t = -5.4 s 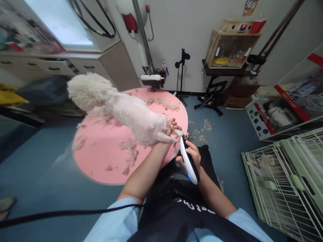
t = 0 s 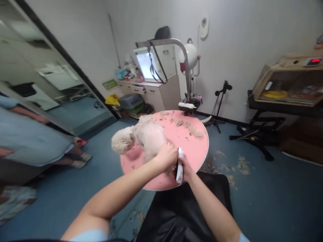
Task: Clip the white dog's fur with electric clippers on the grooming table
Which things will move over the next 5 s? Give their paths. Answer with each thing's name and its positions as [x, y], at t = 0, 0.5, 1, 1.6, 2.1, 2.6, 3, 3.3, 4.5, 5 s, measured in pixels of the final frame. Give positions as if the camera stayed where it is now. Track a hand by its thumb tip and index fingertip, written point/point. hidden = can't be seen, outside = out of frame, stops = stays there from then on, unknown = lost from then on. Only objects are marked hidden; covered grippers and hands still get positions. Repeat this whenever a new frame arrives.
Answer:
white electric clippers: [180, 166] [189, 188] [201, 176] [194, 164] [192, 161] [192, 163] [190, 165] [191, 159] hidden [190, 163]
white dog: [149, 138] [148, 144] [142, 148] [140, 148] [140, 149] [139, 148] [139, 149] [142, 149] [136, 150] [136, 150]
left hand: [176, 159]/[175, 160] [174, 167]/[174, 174] [176, 173]/[176, 173] [170, 174]/[172, 176] [170, 174]/[172, 175] [171, 174]/[170, 174] [172, 174]/[172, 174] [173, 174]/[173, 179] [167, 177]/[166, 177] [167, 179]/[167, 180]
right hand: [179, 157]/[177, 163] [188, 178]/[185, 184] [196, 174]/[199, 175] [190, 161]/[192, 164] [186, 161]/[189, 160] [187, 163]/[191, 160] [186, 164]/[189, 161] [187, 159]/[187, 158] unknown

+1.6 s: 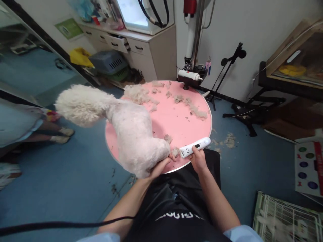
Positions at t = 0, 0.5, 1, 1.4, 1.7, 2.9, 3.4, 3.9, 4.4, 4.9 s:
white electric clippers: [195, 147] [193, 145] [194, 147] [192, 149] [192, 142] hidden [192, 147] [193, 153] [193, 150] [190, 157]
white dog: [130, 131] [130, 132] [129, 131] [128, 133] [133, 133] [125, 134] stops
left hand: [170, 159]/[172, 161] [171, 160]/[172, 161] [171, 160]/[170, 160] [174, 161]/[173, 160] [175, 162]/[173, 164] [167, 163]/[166, 163] [167, 165]/[166, 166] unknown

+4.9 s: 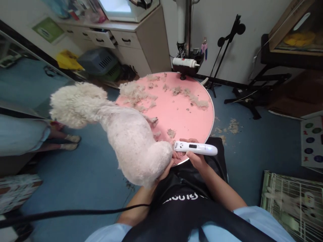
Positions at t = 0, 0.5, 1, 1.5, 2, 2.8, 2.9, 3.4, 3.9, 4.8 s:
white electric clippers: [195, 148] [193, 135] [193, 133] [190, 132] [189, 131] [187, 133] [191, 138] [182, 132] [180, 132] [179, 134]
white dog: [128, 136] [125, 137] [125, 136] [125, 134] [127, 134] [127, 134] [126, 134] [126, 134] [126, 134] [119, 137]
right hand: [187, 151]/[189, 142] [185, 137]/[187, 133] [186, 138]/[186, 132] [183, 138]/[184, 132] [183, 132]/[183, 132] [178, 136]/[181, 136] [184, 139]/[186, 135] [175, 134]/[175, 136] [175, 134]/[176, 134] [174, 142]/[174, 137]

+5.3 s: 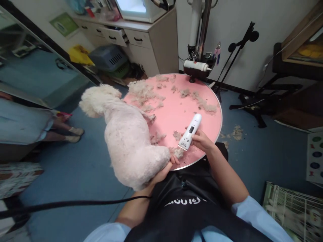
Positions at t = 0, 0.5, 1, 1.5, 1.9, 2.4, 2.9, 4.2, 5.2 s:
white electric clippers: [190, 132] [192, 132] [194, 135] [194, 135] [197, 155] [200, 136] [195, 135] [197, 134] [194, 131]
right hand: [189, 135]/[188, 130] [183, 135]/[186, 136] [187, 136]/[188, 138] [185, 138]/[187, 139] [181, 156]/[189, 148] [193, 142]/[193, 133] [188, 143]/[191, 134] [190, 140]/[191, 133] [187, 135]/[189, 131]

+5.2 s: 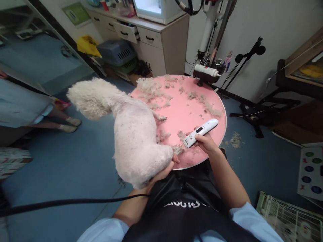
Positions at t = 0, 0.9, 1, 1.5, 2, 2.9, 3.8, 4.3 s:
white electric clippers: [200, 132] [200, 140] [202, 143] [205, 142] [207, 142] [205, 146] [211, 154] [210, 154]
white dog: [134, 133] [136, 131] [135, 131] [134, 133] [138, 132] [142, 127] [151, 125] [153, 125]
left hand: [174, 164]/[176, 164] [177, 162]/[178, 163] [177, 161]/[176, 162] [175, 161]/[173, 165] [175, 162]/[173, 166] [174, 159]/[171, 162] [178, 154]/[174, 153] [181, 153]/[178, 155]
right hand: [194, 135]/[194, 132] [193, 140]/[194, 138] [197, 142]/[198, 137] [200, 145]/[201, 139] [198, 145]/[202, 139] [197, 147]/[200, 142] [208, 152]/[207, 145] [207, 153]/[205, 145]

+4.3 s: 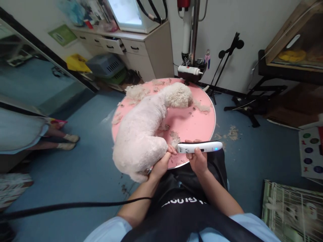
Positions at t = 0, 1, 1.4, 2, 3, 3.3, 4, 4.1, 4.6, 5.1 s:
white electric clippers: [200, 147] [184, 136] [188, 138] [179, 157] [174, 165] stops
white dog: [141, 128] [142, 130] [140, 129] [133, 126] [133, 132] [133, 133] [134, 133] [133, 133] [133, 135] [132, 136]
left hand: [172, 151]/[170, 154] [174, 158]/[173, 163] [163, 155]/[163, 154] [153, 163]/[152, 157] [136, 176]/[144, 171] [131, 180]/[143, 174] [125, 180]/[142, 174] [126, 180]/[142, 175] [128, 180]/[143, 176] [132, 175]/[144, 171]
right hand: [195, 147]/[195, 140] [176, 141]/[180, 139] [182, 141]/[184, 139] [173, 157]/[175, 157] [172, 159]/[172, 163] [171, 158]/[172, 167] [171, 157]/[171, 167] [171, 157]/[171, 167] [171, 157]/[170, 163] [172, 168]/[172, 161]

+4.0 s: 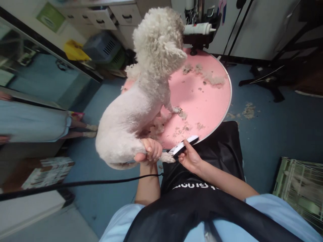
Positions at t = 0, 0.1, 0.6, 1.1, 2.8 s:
white electric clippers: [184, 147] [184, 147] [184, 143] [185, 145] [197, 167]
white dog: [136, 111] [136, 111] [135, 113] [135, 114] [145, 114]
left hand: [135, 159]/[152, 153] [135, 158]/[152, 153] [138, 159]/[153, 155] [141, 154]/[153, 150] [179, 119]/[182, 130]
right hand: [180, 137]/[182, 146] [180, 137]/[182, 146] [180, 137]/[180, 143] [182, 147]/[182, 141] [191, 177]/[190, 165]

